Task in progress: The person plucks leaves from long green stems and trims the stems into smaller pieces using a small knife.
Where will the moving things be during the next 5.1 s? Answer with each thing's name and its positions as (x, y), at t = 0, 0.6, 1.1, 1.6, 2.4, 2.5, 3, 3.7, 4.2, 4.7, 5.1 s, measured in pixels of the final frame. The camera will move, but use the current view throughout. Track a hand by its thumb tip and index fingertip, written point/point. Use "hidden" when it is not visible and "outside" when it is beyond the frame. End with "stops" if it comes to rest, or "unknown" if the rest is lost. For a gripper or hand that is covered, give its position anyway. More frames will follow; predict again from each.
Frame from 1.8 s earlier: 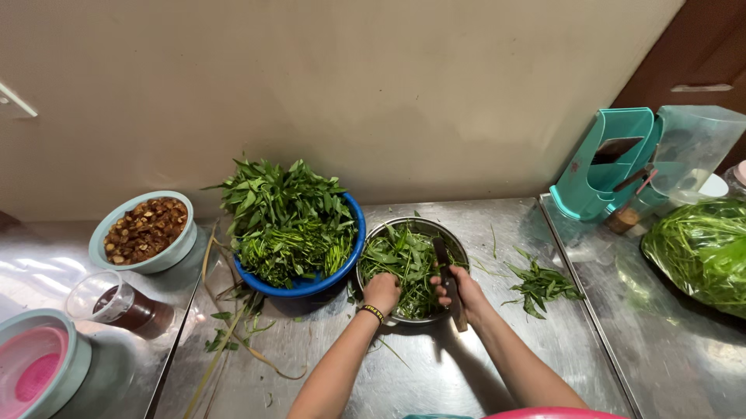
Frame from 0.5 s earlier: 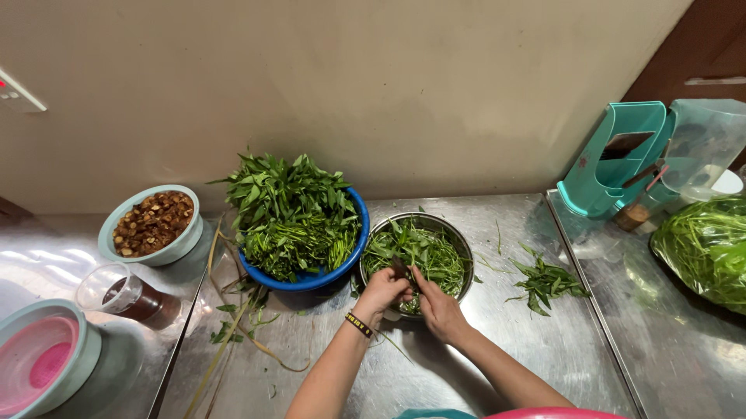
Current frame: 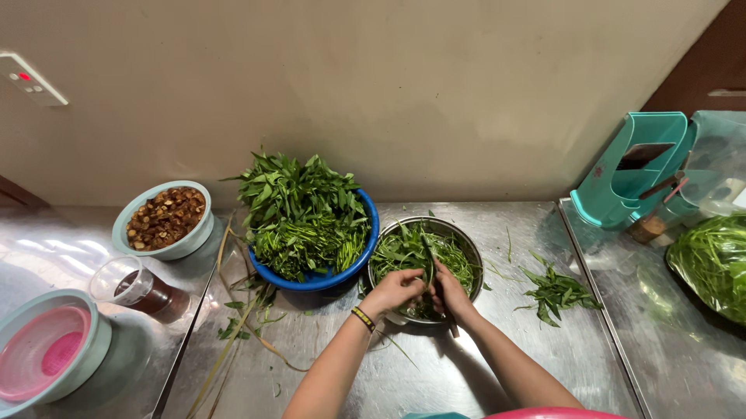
small knife with wooden handle: (437, 283) (449, 289) (454, 291) (466, 290) (457, 296) (461, 297) (468, 297) (455, 290) (469, 304) (544, 319) (563, 321)
leafy water spinach stem: hidden hidden (342, 223) (420, 238) (412, 248) (414, 246) (409, 234) (437, 269) (441, 250) (430, 255) (435, 258)
plucked green leaves: hidden hidden hidden hidden hidden hidden hidden hidden (474, 271) (546, 270) (548, 271)
left hand: (425, 285)/(425, 269) (348, 244)/(349, 245) (360, 230)/(357, 236) (409, 279)/(404, 275) (408, 266)/(397, 268) (409, 262)/(400, 261) (410, 242)/(403, 241) (435, 274)/(437, 273) (443, 266)/(445, 264) (419, 267)/(412, 268) (424, 293)/(420, 291)
right hand: (441, 278)/(435, 259) (452, 281)/(447, 266) (456, 282)/(449, 266) (469, 280)/(461, 266) (461, 285)/(448, 274) (465, 286)/(452, 273) (471, 286)/(460, 270) (459, 278)/(440, 261) (469, 280)/(464, 282) (548, 290)/(559, 284) (566, 286)/(575, 283)

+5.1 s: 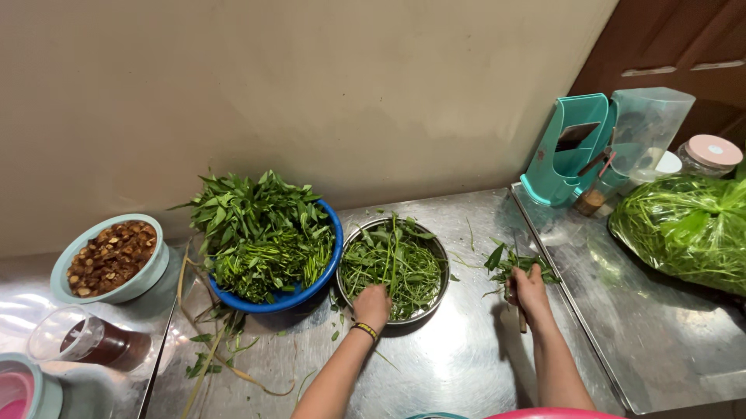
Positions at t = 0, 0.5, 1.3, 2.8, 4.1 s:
small knife with wooden handle: (518, 301) (510, 303) (378, 310) (392, 304) (379, 301)
leafy water spinach stem: (393, 261) (378, 259) (371, 263) (373, 279) (363, 260)
left hand: (387, 297)/(383, 296) (379, 280)/(380, 280) (361, 285)/(364, 286) (375, 320)/(368, 288) (364, 282)/(365, 278)
right hand: (515, 269)/(524, 264) (498, 275)/(505, 258) (386, 324)/(370, 292) (380, 301)/(374, 276) (386, 314)/(375, 282)

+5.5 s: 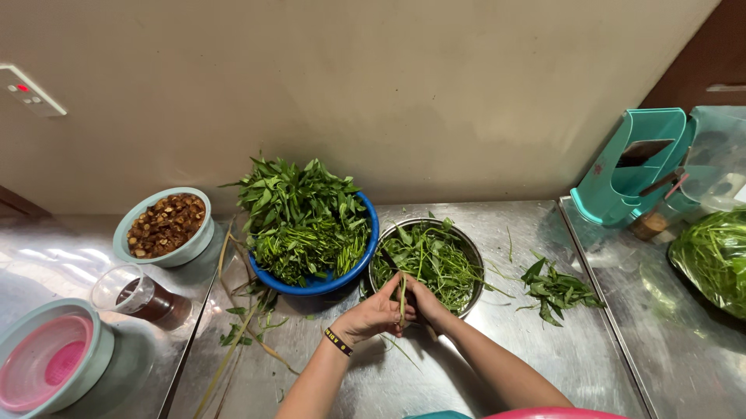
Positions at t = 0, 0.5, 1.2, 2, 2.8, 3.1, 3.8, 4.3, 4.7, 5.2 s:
small knife with wooden handle: (407, 287) (462, 271) (413, 300) (469, 269) (455, 250) (440, 293) (462, 293) (446, 275) (441, 292) (434, 282)
leafy water spinach stem: (403, 286) (410, 265) (393, 276) (417, 253) (437, 275) (420, 262) (448, 283) (436, 282) (410, 253) (420, 254)
left hand: (400, 314)/(400, 271) (410, 277)/(402, 260) (399, 291)/(400, 286) (423, 277)/(416, 246) (437, 305)/(442, 307) (423, 276)/(431, 265) (443, 309)/(443, 271) (435, 307)/(438, 260) (412, 263)/(413, 259) (424, 267)/(426, 261)
right hand: (407, 280)/(396, 289) (458, 284)/(455, 254) (410, 301)/(401, 276) (456, 274)/(456, 249) (446, 256)/(446, 235) (444, 303)/(438, 272) (456, 279)/(448, 257) (446, 262)/(438, 257) (439, 285)/(434, 258) (433, 280)/(427, 248)

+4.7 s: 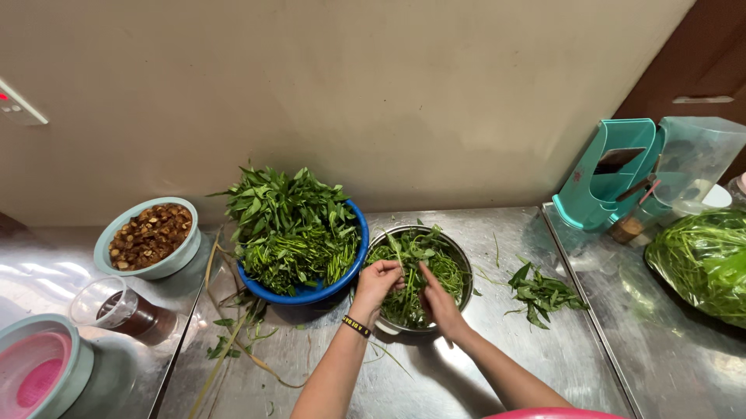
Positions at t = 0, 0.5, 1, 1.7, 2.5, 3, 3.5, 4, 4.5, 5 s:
small knife with wooden handle: (429, 296) (423, 286) (425, 287) (432, 286) (447, 292) (424, 301) (419, 298) (427, 305) (428, 283) (417, 307)
leafy water spinach stem: (397, 258) (408, 260) (414, 268) (419, 270) (405, 275) (410, 274) (408, 278) (408, 287) (417, 291) (398, 261)
left hand: (400, 268)/(401, 264) (412, 272)/(414, 266) (413, 287)/(414, 272) (414, 278)/(413, 250) (401, 286)/(406, 287) (406, 272)/(409, 273) (401, 294)/(406, 290) (410, 311)/(406, 284) (414, 320)/(418, 281) (397, 281)/(397, 278)
right hand: (428, 289)/(421, 263) (422, 284)/(415, 252) (428, 292)/(420, 264) (431, 269)/(424, 272) (445, 279)/(439, 267) (434, 319)/(423, 286) (427, 314)/(418, 280) (416, 295)/(411, 269) (421, 270)/(418, 251) (420, 305)/(411, 278)

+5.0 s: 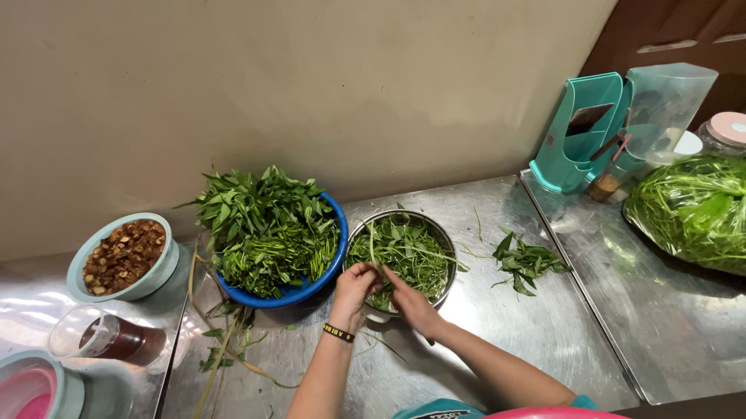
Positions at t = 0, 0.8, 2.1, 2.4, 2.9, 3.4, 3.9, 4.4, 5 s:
small knife with wooden handle: (395, 296) (403, 294) (416, 276) (411, 271) (387, 276) (405, 258) (426, 253) (411, 254) (412, 288)
leafy water spinach stem: (373, 251) (387, 275) (374, 253) (380, 278) (378, 255) (391, 271) (384, 251) (403, 276) (377, 259)
left hand: (374, 271)/(374, 268) (388, 298)/(381, 267) (380, 285)/(375, 251) (372, 269)/(375, 267) (379, 272)/(381, 270) (390, 281)/(389, 250) (384, 272)/(377, 257) (404, 291)/(407, 294) (380, 269)/(386, 264)
right hand: (397, 293)/(386, 267) (398, 282)/(388, 259) (409, 261)/(405, 247) (406, 258)/(400, 239) (398, 286)/(383, 259) (400, 261)/(394, 236) (433, 268)/(423, 237) (399, 258)/(397, 249) (402, 268)/(396, 250)

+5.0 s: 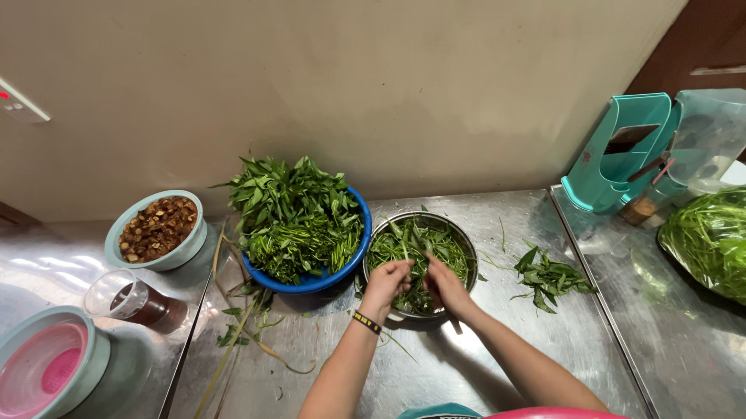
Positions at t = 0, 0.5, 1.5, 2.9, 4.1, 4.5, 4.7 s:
small knife with wooden handle: (439, 289) (427, 285) (430, 283) (446, 279) (426, 292) stops
leafy water spinach stem: (406, 256) (401, 243) (419, 268) hidden hidden hidden hidden
leafy water spinach stem: hidden hidden hidden (353, 214) (415, 264) stops
left hand: (408, 266)/(413, 262) (402, 254)/(405, 249) (416, 279)/(418, 269) (362, 222)/(361, 223) (410, 262)/(411, 265) (411, 266)/(416, 269) (412, 281)/(417, 277)
right hand: (431, 267)/(426, 250) (436, 298)/(425, 264) (434, 285)/(421, 260) (442, 271)/(437, 251) (437, 308)/(423, 275) (435, 304)/(423, 271) (432, 303)/(421, 269)

